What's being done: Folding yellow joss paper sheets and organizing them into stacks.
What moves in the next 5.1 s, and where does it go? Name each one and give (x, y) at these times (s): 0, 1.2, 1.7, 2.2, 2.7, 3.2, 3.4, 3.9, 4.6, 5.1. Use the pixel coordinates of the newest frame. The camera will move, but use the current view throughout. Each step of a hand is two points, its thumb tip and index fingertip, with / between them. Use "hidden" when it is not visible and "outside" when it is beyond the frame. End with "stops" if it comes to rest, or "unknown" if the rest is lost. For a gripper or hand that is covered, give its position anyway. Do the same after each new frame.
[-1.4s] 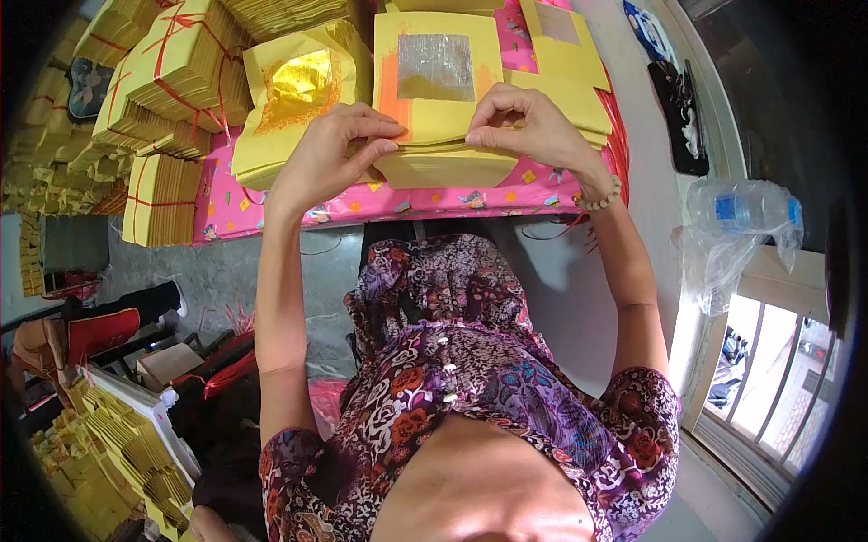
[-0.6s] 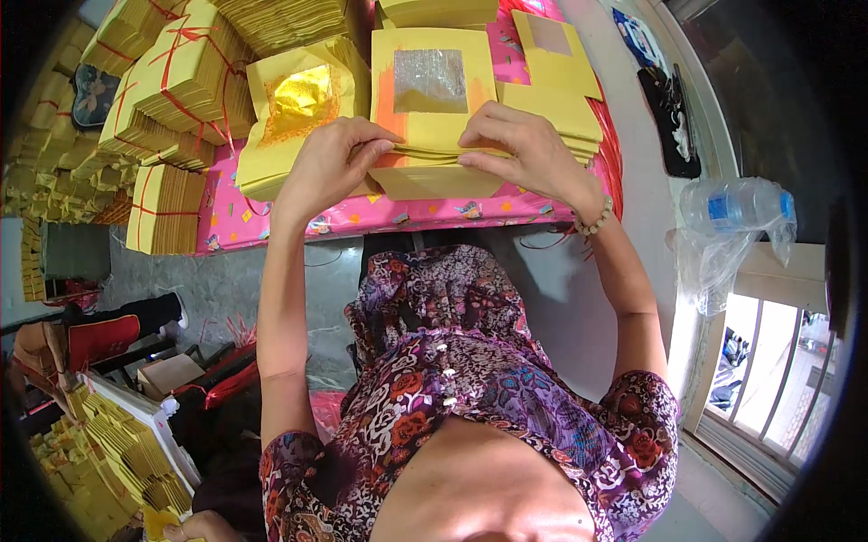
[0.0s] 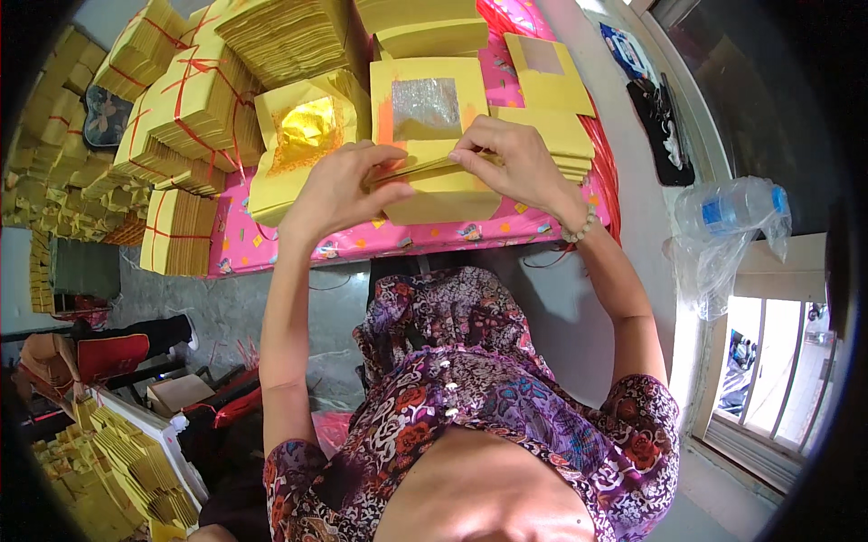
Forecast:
bunch of yellow joss paper with silver foil: (429, 117) (459, 107) (470, 138) (471, 149) (475, 131) (473, 112) stops
left hand: (407, 185)/(397, 160) (417, 156)/(431, 133) (448, 209)/(465, 186) (449, 222)/(467, 192) (439, 155)/(413, 107) (455, 137)/(443, 101) (453, 135)/(442, 101) (452, 135)/(442, 102) (461, 111)/(458, 87) (466, 103)/(467, 95)
right hand: (460, 159)/(469, 155) (463, 144)/(487, 74) (465, 214)/(459, 134) (470, 217)/(472, 136) (473, 168)/(483, 122) (472, 141)/(481, 106) (470, 141)/(478, 107) (475, 135)/(482, 104) (478, 102)/(478, 84) (481, 93)/(473, 88)

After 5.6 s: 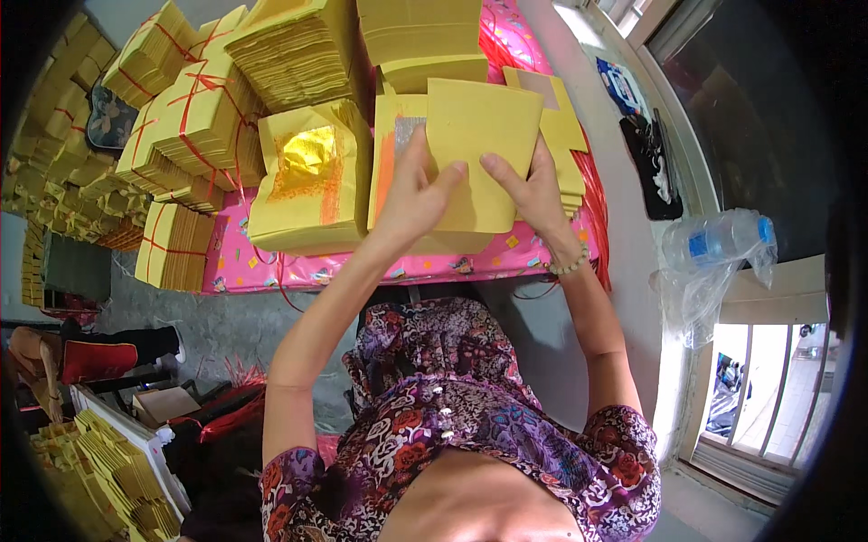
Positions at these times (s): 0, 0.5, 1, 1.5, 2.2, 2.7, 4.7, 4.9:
bunch of yellow joss paper with silver foil: (479, 152) (483, 165) (480, 171) (481, 172) (463, 178) (460, 190) (451, 178) (451, 176)
left hand: (468, 162)/(455, 122) (463, 173)/(454, 139) (461, 182)/(443, 139) (462, 182)/(447, 143) (451, 178)/(438, 142) (450, 181)/(441, 143) (434, 165)/(431, 144) (431, 161)/(426, 141)
right hand: (484, 157)/(500, 117) (487, 182)/(509, 125) (485, 195)/(506, 131) unknown

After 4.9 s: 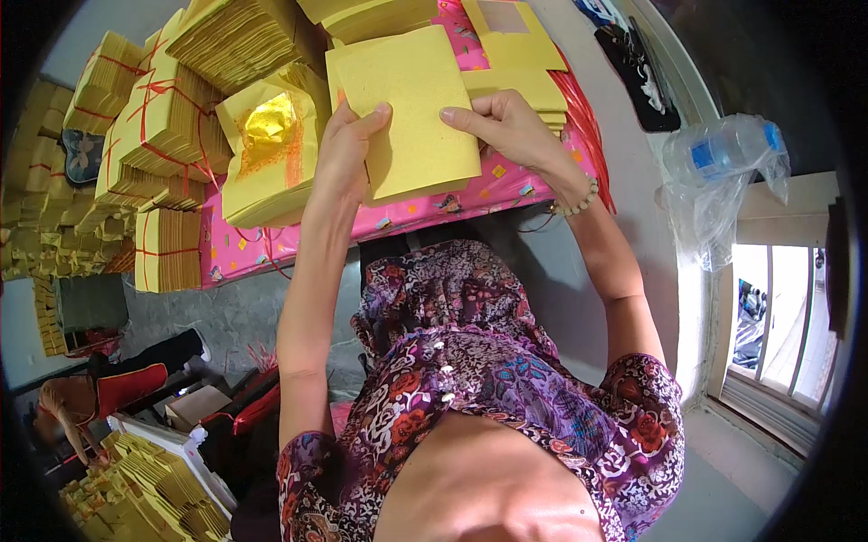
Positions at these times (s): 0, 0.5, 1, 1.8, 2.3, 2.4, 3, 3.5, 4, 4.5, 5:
bunch of yellow joss paper with silver foil: (412, 114) (406, 106) (390, 95) (451, 137) (485, 162) (505, 138) (517, 67) (514, 89) (511, 97) (499, 96) (481, 82)
left hand: (388, 103)/(382, 85) (384, 101)/(377, 82) (367, 102)/(352, 80) (416, 144)/(401, 106) (442, 153)/(435, 121) (450, 136)/(445, 105) (467, 57)/(454, 34) (468, 78)/(470, 60) (471, 89)/(471, 74) (477, 81)/(486, 61) (385, 130)/(386, 115)
right hand: (443, 112)/(448, 136) (449, 128)/(457, 153) (458, 146)/(456, 162) (485, 110)/(494, 131) (521, 137)/(516, 143) (536, 125)/(530, 131) (553, 89)/(554, 96) (549, 109)/(550, 116) (539, 103)/(551, 90) (514, 117)/(514, 107) (513, 91)/(515, 78)

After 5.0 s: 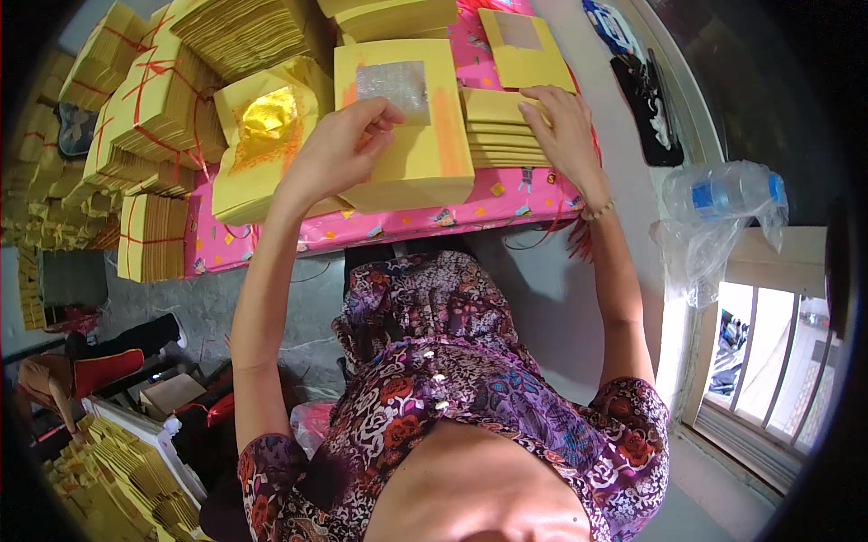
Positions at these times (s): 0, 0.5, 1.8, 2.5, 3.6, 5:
bunch of yellow joss paper with silver foil: (403, 111) (403, 111) (394, 105) (394, 105) (400, 97) (443, 102)
left hand: (393, 137)/(395, 121) (356, 196)/(362, 153) (352, 168)/(354, 161) (355, 166)/(353, 161) (372, 150)/(383, 127) (414, 126)/(404, 85)
right hand: (525, 110)/(528, 97) (447, 184)/(451, 156) (443, 147)/(452, 152) (441, 148)/(453, 155) (446, 137)/(453, 133) (442, 133)/(448, 85)

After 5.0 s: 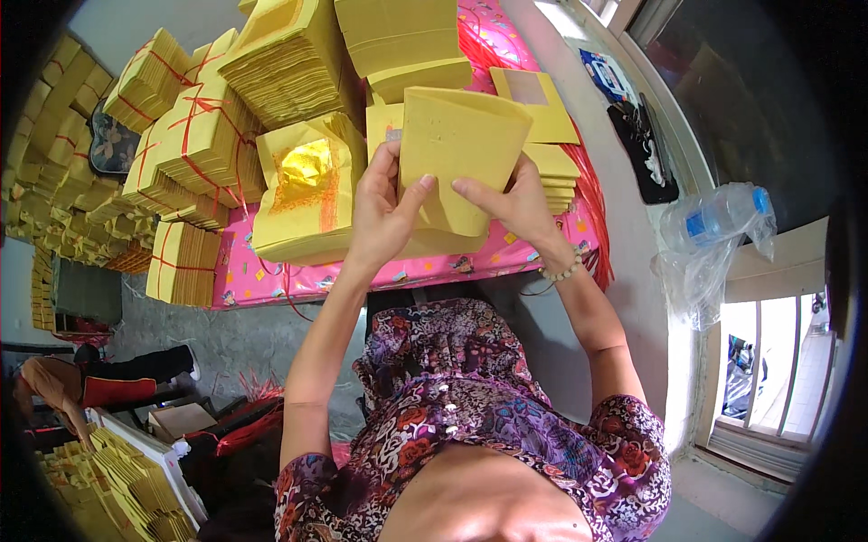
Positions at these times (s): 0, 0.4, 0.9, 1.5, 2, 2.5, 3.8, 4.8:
left hand: (434, 180)/(425, 145) (435, 152)/(426, 124) (428, 168)/(416, 133) (429, 182)/(408, 138) (426, 179)/(404, 138) (425, 168)/(412, 132) (434, 141)/(435, 128) (438, 142)/(441, 127)
right hand: (457, 187)/(462, 145) (463, 154)/(471, 114) (457, 178)/(462, 134) (459, 185)/(466, 143) (459, 183)/(460, 149) (457, 174)/(456, 147) (457, 143)/(457, 122) (459, 148)/(462, 124)

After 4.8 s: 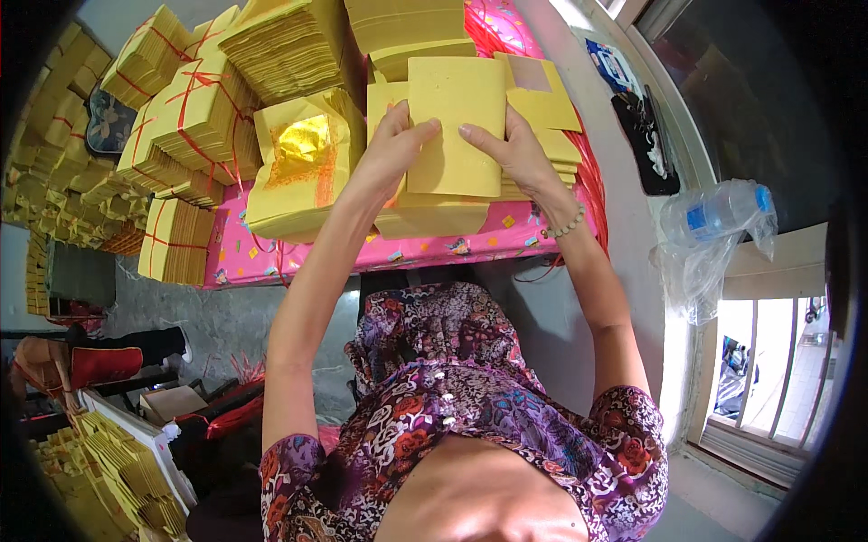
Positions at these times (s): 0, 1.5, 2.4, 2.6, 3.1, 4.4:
bunch of yellow joss paper with silver foil: (456, 126) (450, 159) (448, 172) (452, 177) (440, 168) (437, 129)
left hand: (441, 122)/(444, 108) (424, 158)/(413, 123) (422, 168)/(420, 135) (426, 169)/(428, 141) (418, 157)/(416, 128) (412, 122)/(411, 103)
right hand: (462, 129)/(466, 106) (484, 147)/(472, 131) (493, 150)/(478, 150) (488, 162)/(474, 159) (473, 174)/(465, 182) (480, 180)/(463, 198)

